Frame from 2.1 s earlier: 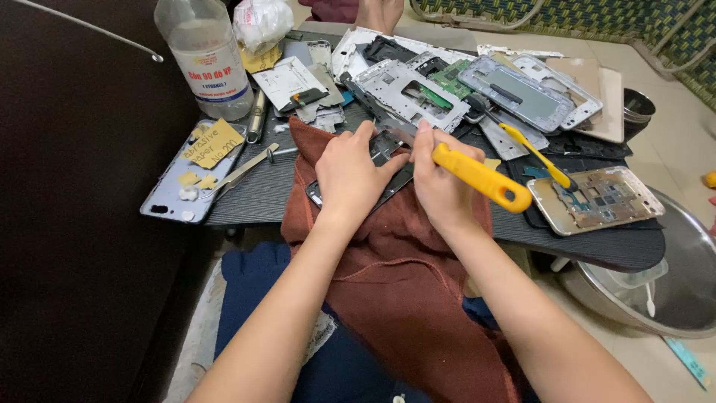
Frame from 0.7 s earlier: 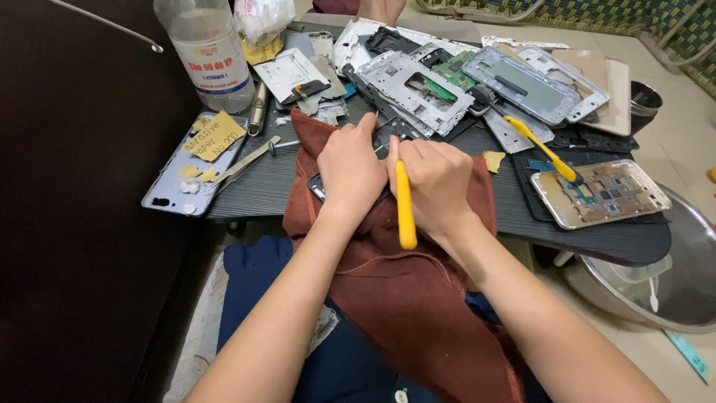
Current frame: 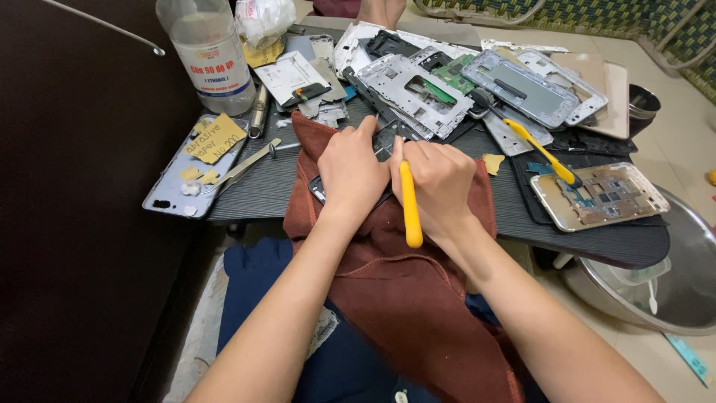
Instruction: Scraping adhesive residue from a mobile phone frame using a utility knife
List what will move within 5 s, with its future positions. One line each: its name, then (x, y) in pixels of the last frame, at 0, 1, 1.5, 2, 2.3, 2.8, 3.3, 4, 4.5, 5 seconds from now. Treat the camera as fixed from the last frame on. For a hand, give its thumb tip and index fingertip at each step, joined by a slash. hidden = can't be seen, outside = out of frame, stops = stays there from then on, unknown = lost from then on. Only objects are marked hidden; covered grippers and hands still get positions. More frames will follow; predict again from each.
yellow-handled knife: (407, 187) (474, 152) (495, 141) (477, 151) (486, 144) (494, 142) (482, 147) (479, 152) (495, 142) (498, 141)
left hand: (391, 152)/(374, 133) (404, 153)/(374, 134) stops
right hand: (395, 143)/(404, 159) (445, 118)/(430, 157) (459, 117)/(439, 148) (449, 113)/(431, 152) (452, 116)/(435, 151) (461, 117)/(443, 145) (450, 117)/(429, 153) (448, 117)/(431, 158) (462, 117)/(442, 150) (466, 118)/(451, 138)

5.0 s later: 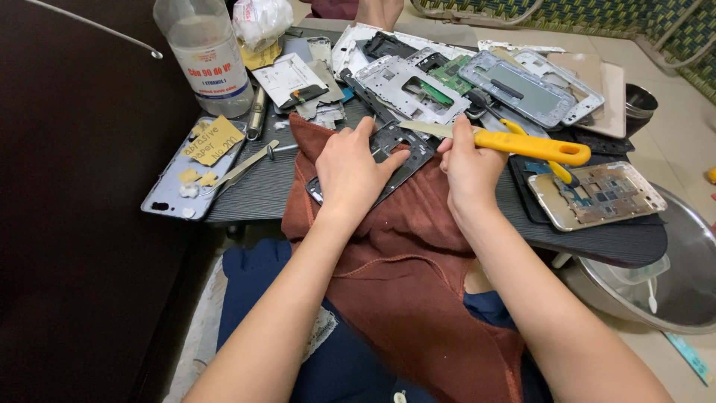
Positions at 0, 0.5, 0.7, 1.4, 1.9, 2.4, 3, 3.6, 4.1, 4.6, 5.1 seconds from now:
yellow-handled knife: (497, 141) (471, 152) (471, 154) (444, 163) (464, 158) (487, 146) (488, 145) (489, 146) (489, 147) (484, 149) (479, 150)
right hand: (464, 118)/(450, 138) (444, 116)/(427, 157) (442, 117)/(428, 157) (423, 123)/(424, 166) (438, 120)/(428, 162) (453, 119)/(434, 149) (451, 117)/(433, 149) (453, 120)/(435, 151) (452, 121)/(434, 152) stops

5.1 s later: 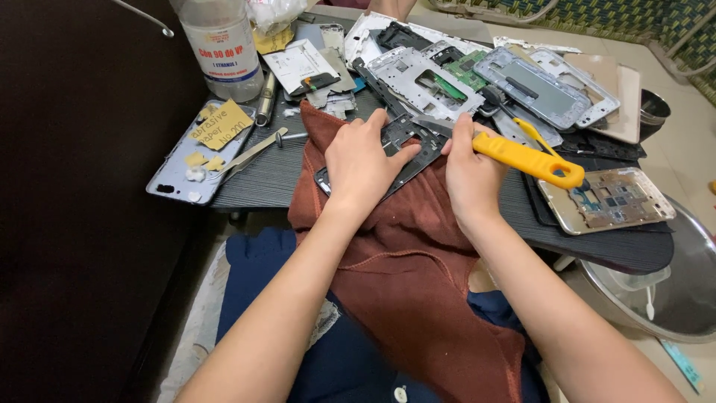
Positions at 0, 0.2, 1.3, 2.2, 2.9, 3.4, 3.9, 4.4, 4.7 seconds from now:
yellow-handled knife: (494, 148) (500, 146) (503, 144) (456, 160) (465, 159) (476, 154) (493, 147) (507, 140) (505, 139)
right hand: (464, 115)/(442, 150) (470, 115)/(449, 146) (470, 115)/(452, 144) (436, 118)/(432, 158) (447, 114)/(439, 161) (453, 116)/(439, 157) (460, 116)/(442, 151) (476, 110)/(451, 143) (472, 108)/(451, 142)

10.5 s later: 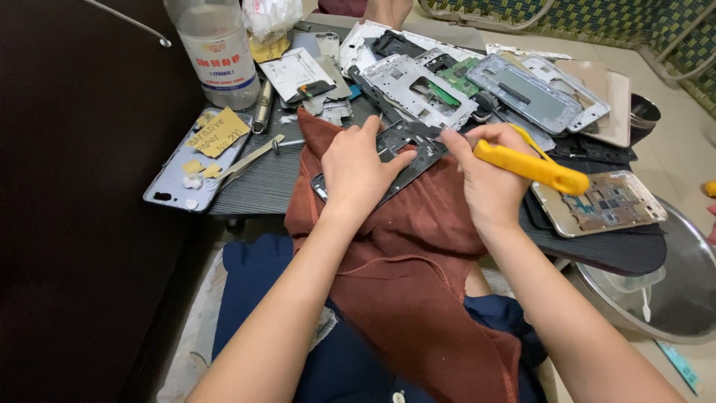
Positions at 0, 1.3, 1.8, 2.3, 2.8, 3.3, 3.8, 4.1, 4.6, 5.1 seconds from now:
yellow-handled knife: (500, 157) (473, 142) (470, 143) (464, 142) (463, 144) (467, 144) (464, 140) (471, 145) stops
black phone frame: (375, 166) (363, 154) stops
left hand: (410, 156)/(380, 135) (396, 136)/(365, 114) (395, 137)/(364, 116) (396, 137)/(365, 115) (394, 138)/(362, 117) (395, 138)/(364, 117) (395, 137)/(361, 120) (391, 139)/(355, 125) stops
right hand: (443, 133)/(464, 138) (491, 124)/(470, 146) (489, 126)/(463, 148) (479, 126)/(457, 147) (476, 127)/(454, 148) (481, 130)/(460, 149) (474, 128)/(464, 137) (488, 129)/(477, 129) (468, 143)/(468, 133) (473, 139)/(469, 128)

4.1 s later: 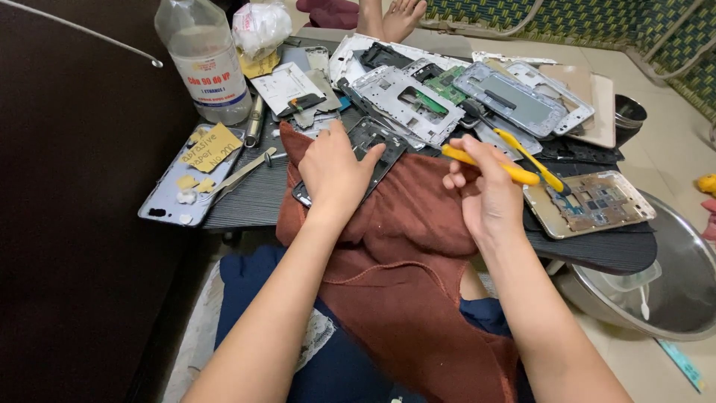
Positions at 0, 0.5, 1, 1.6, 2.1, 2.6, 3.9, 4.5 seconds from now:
right hand: (468, 137)/(458, 138) (450, 151)/(450, 141) (454, 147)/(451, 136) (439, 154)/(440, 140) (446, 151)/(445, 141) (450, 146)/(445, 139) (442, 152)/(442, 144) (438, 155)/(438, 145)

